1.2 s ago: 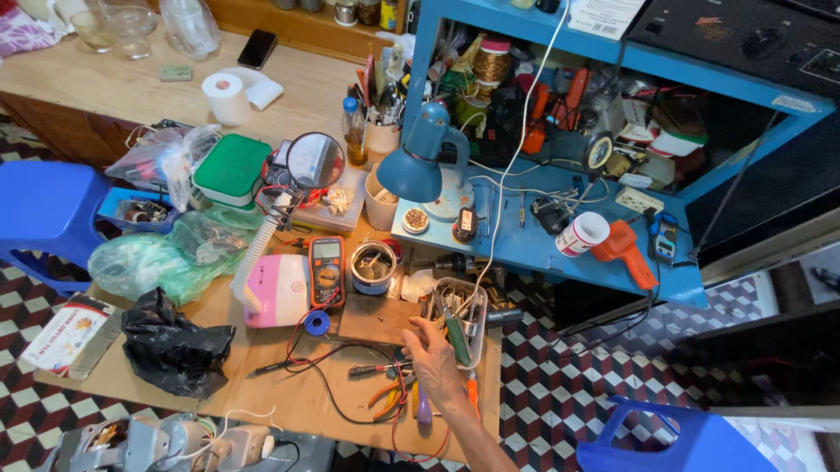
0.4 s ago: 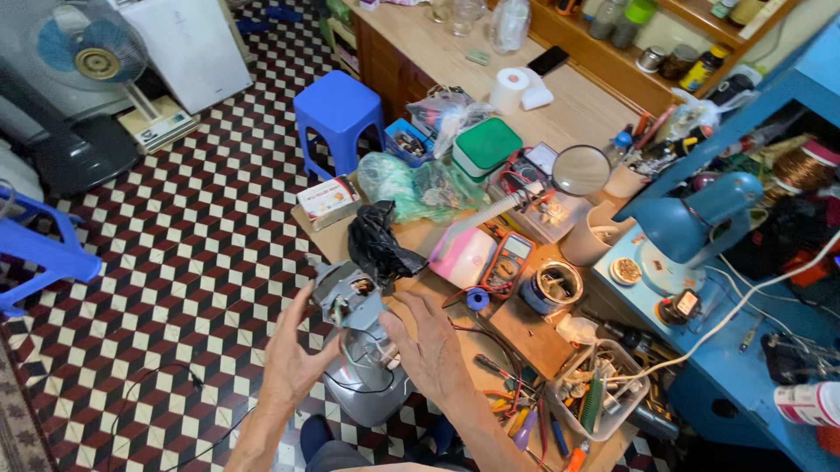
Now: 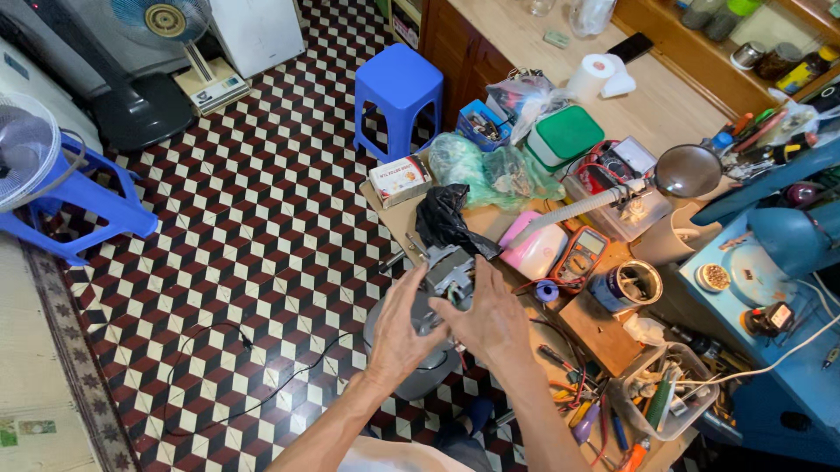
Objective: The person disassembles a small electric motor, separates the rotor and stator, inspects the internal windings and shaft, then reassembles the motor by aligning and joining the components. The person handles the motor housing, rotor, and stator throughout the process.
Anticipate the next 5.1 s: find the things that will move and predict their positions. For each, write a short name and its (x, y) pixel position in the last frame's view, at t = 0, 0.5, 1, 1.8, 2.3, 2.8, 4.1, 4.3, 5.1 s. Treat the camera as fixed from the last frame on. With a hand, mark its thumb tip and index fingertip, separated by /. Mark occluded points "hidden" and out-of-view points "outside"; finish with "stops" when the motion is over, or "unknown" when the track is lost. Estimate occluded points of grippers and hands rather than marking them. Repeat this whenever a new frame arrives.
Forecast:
grey electric fan motor on its stand: (446, 279) (458, 287) (465, 304) (471, 286) (471, 299) (464, 298) (427, 297) (416, 290) (397, 284)
left hand: (446, 322)/(422, 263) (426, 310)/(412, 280) (432, 288)/(447, 289) (454, 286)/(459, 288) (450, 293)/(453, 297) (439, 289)/(441, 297) (404, 288)/(410, 289) (393, 278)/(409, 274) (380, 270)/(375, 274)
right hand: (433, 304)/(484, 256) (438, 313)/(499, 264) (493, 307)/(530, 284) (494, 261)/(500, 261) (537, 364)/(513, 356) (507, 342)/(499, 324) (625, 450)/(592, 428) (638, 427)/(601, 411) (618, 370)/(613, 356)

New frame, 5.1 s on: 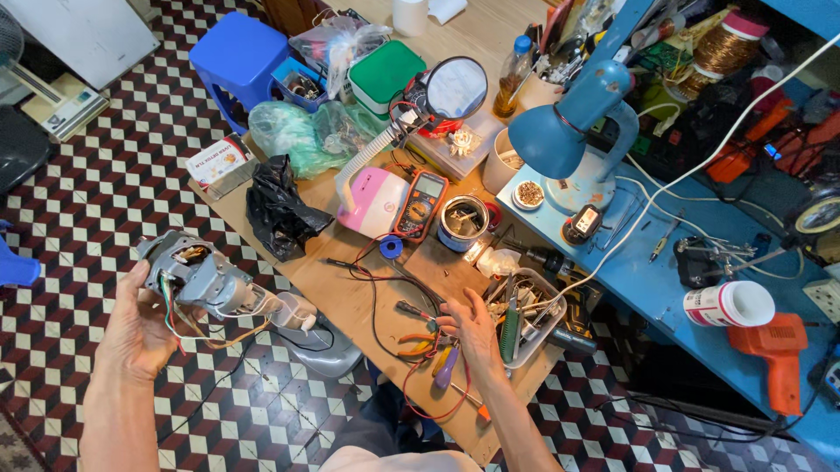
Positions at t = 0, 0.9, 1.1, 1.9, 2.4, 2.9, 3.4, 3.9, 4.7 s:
grey electric fan motor on its stand: (192, 271) (205, 272) (207, 274) (205, 326) (198, 333) (197, 334) (197, 341) (199, 335) (177, 335)
left hand: (141, 263)/(168, 266) (150, 268)/(174, 266) (154, 270)/(178, 271) (151, 323)/(177, 317) (145, 319)/(177, 320) (148, 316)/(176, 319) (143, 328)/(169, 341) (140, 325)/(161, 334) (124, 318)/(152, 318)
right hand: (455, 302)/(466, 289) (268, 294)/(277, 247) (416, 189)/(420, 183) (482, 164)/(499, 178) (472, 185)/(491, 193) (481, 178)/(491, 177) (482, 172)/(501, 172) (440, 224)/(446, 223) (397, 226)/(416, 226)

